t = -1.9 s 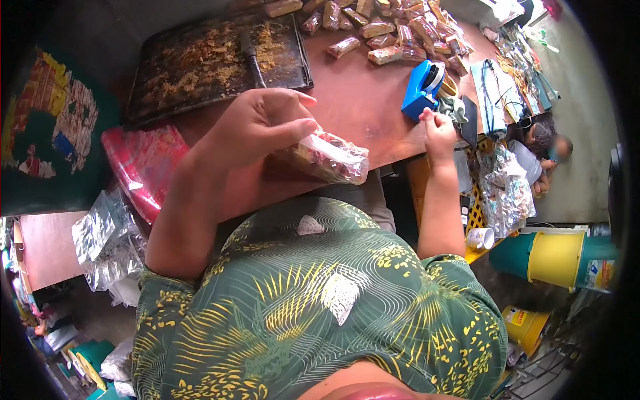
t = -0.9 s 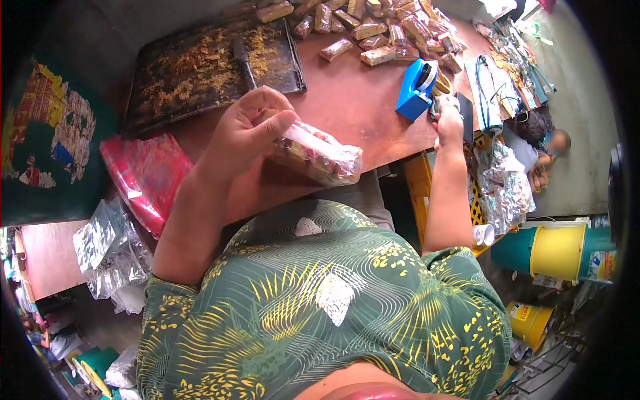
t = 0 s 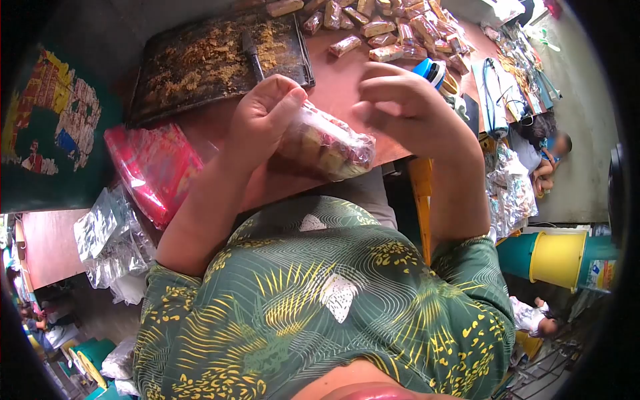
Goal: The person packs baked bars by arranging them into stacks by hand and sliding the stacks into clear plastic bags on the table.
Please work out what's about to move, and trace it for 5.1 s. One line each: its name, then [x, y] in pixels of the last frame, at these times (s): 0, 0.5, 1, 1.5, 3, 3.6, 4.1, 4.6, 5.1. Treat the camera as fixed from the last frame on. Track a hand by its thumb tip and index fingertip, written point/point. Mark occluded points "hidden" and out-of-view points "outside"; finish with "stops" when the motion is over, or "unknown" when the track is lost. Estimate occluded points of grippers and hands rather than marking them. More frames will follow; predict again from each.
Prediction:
clear bag packed with baked bars: [328, 143] [327, 141] [330, 139] [322, 139] [342, 156] [351, 129] stops
stack of clear plastic bags: [459, 172] [459, 172] [459, 172] [459, 172] [459, 172] [453, 170] [454, 169] [478, 178] [392, 21]
left hand: [300, 93]/[303, 97] [298, 103]/[297, 90] [289, 107]/[277, 86] [336, 165]/[320, 116] [299, 193]/[294, 145] [292, 183]/[291, 153] unknown
right hand: [350, 116]/[366, 113] [338, 106]/[339, 108] [363, 121]/[374, 95] [328, 132]/[335, 101] [381, 156]/[394, 136] [442, 187]/[447, 189] [443, 189]/[447, 190] [505, 163]/[505, 162] outside

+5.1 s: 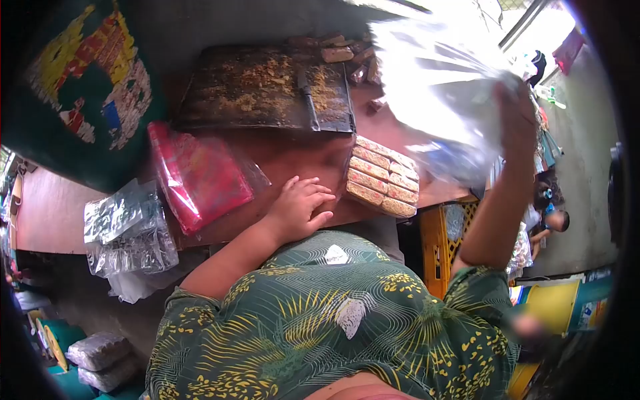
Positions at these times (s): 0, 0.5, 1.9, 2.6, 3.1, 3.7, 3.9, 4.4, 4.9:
clear bag packed with baked bars: [383, 178] [383, 178] [464, 224] [458, 221] stops
stack of clear plastic bags: [440, 95] [266, 104] stops
small yellow and silver snack packet: hidden hidden [498, 249] [507, 233] [366, 216] [366, 221] [356, 227] [356, 232] [363, 229]
left hand: [328, 216]/[330, 197] [318, 207]/[320, 190] [338, 213]/[345, 198] [333, 214]/[337, 197] [354, 203]/[352, 201] [358, 218]/[365, 209] [351, 222]/[351, 216] [344, 227]/[346, 225] [356, 218]/[360, 215]
right hand: [498, 84]/[495, 81] [384, 146]/[392, 129] [463, 241]/[467, 242] [516, 238]/[516, 236] [386, 209]/[385, 201] [379, 213]/[379, 209] [367, 218]/[369, 215] [356, 228]/[359, 226] [368, 213]/[368, 222]

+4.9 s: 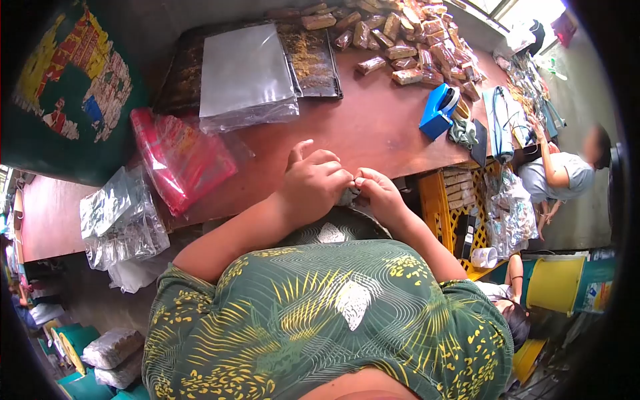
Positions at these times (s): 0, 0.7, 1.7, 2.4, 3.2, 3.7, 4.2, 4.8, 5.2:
small yellow and silver snack packet: [349, 195] [342, 193] [343, 188] [342, 183] [359, 190] [477, 174] [482, 259] stops
left hand: [343, 184]/[347, 180] [338, 188]/[335, 184] [342, 186]/[339, 182] [338, 185]/[326, 182] [339, 190]/[337, 183] [314, 181]/[311, 176] [305, 182]/[303, 179] stops
right hand: [357, 178]/[357, 189] [343, 179]/[349, 187] [350, 164]/[350, 178] [360, 185]/[366, 181] [363, 207]/[368, 198] [474, 191]/[475, 189] [477, 263]/[474, 268] [474, 268]/[469, 273] [473, 268]/[469, 273]

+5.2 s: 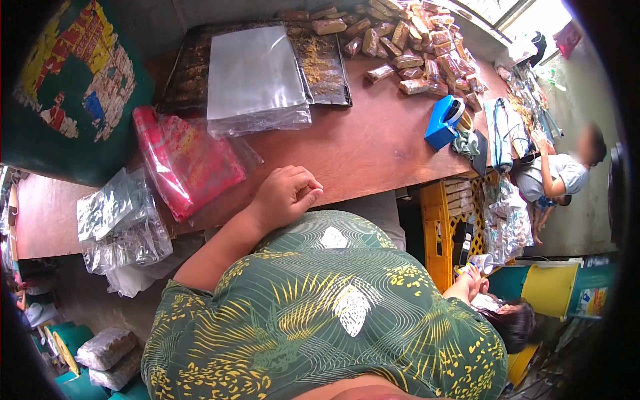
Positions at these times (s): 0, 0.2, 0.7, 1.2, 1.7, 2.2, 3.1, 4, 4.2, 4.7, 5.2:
small yellow and silver snack packet: [478, 264] [478, 264] [498, 267] stops
single clear plastic bag: hidden hidden hidden hidden hidden hidden [262, 92] [375, 180] [359, 190] [323, 121] [341, 143]
left hand: [316, 194]/[314, 190] [316, 194]/[314, 190] [318, 191]/[316, 190] [280, 208]/[274, 203] [108, 271]/[108, 276] [69, 272]/[72, 270] [243, 101]/[239, 93] [366, 172]/[365, 147] [360, 183]/[362, 174] [309, 154]/[312, 155] [317, 164]/[318, 160]
right hand: [470, 274]/[465, 279] [469, 274]/[464, 280] [484, 217]/[484, 224] [291, 197]/[284, 193] [338, 195]/[334, 194] [382, 179]/[384, 179] [258, 110]/[258, 109] [371, 164]/[376, 145] [373, 162]/[382, 167] [433, 130]/[461, 132] [460, 140]/[466, 137]

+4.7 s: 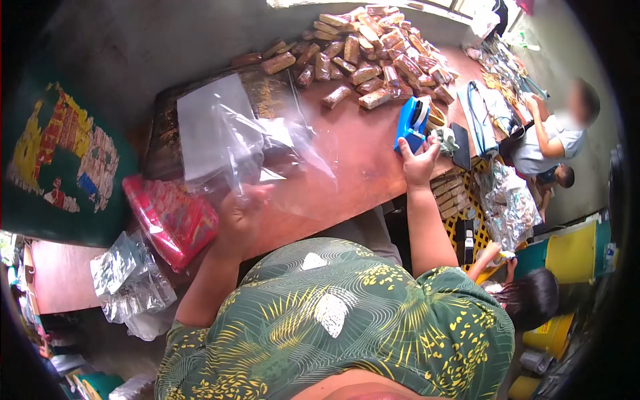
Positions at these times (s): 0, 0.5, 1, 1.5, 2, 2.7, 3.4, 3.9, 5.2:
single clear plastic bag: [275, 165] [303, 179] [307, 171] [307, 168] [305, 168] [308, 173] stops
small piece of baked bar: hidden hidden hidden hidden [446, 105] [490, 228] [479, 247] [476, 248] [459, 248]
left hand: [268, 199]/[272, 198] [283, 204]/[285, 199] [285, 201]/[286, 197] [285, 195]/[285, 193] [283, 195]/[284, 193] [284, 198]/[286, 195] [284, 201]/[286, 197] stops
right hand: [400, 139]/[431, 132] [431, 141]/[438, 136] [431, 123]/[431, 111] [429, 125]/[434, 115] [440, 110]/[444, 102] [486, 228]/[489, 233] [479, 248]/[485, 252] [473, 249]/[480, 252] [471, 242]/[479, 252]

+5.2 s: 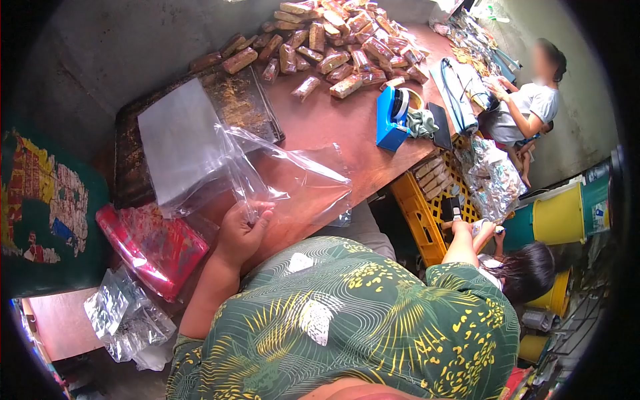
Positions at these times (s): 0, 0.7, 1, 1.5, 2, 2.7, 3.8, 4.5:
small piece of baked bar: [447, 225] [446, 223] [444, 223] [444, 223] [454, 215] [456, 216] hidden hidden
right hand: [458, 218]/[468, 226] [455, 216]/[466, 224] [451, 220]/[461, 219] [463, 221]/[465, 223] [461, 212]/[464, 212] [465, 205]/[464, 206] [389, 140]/[415, 123] [410, 149]/[438, 134]

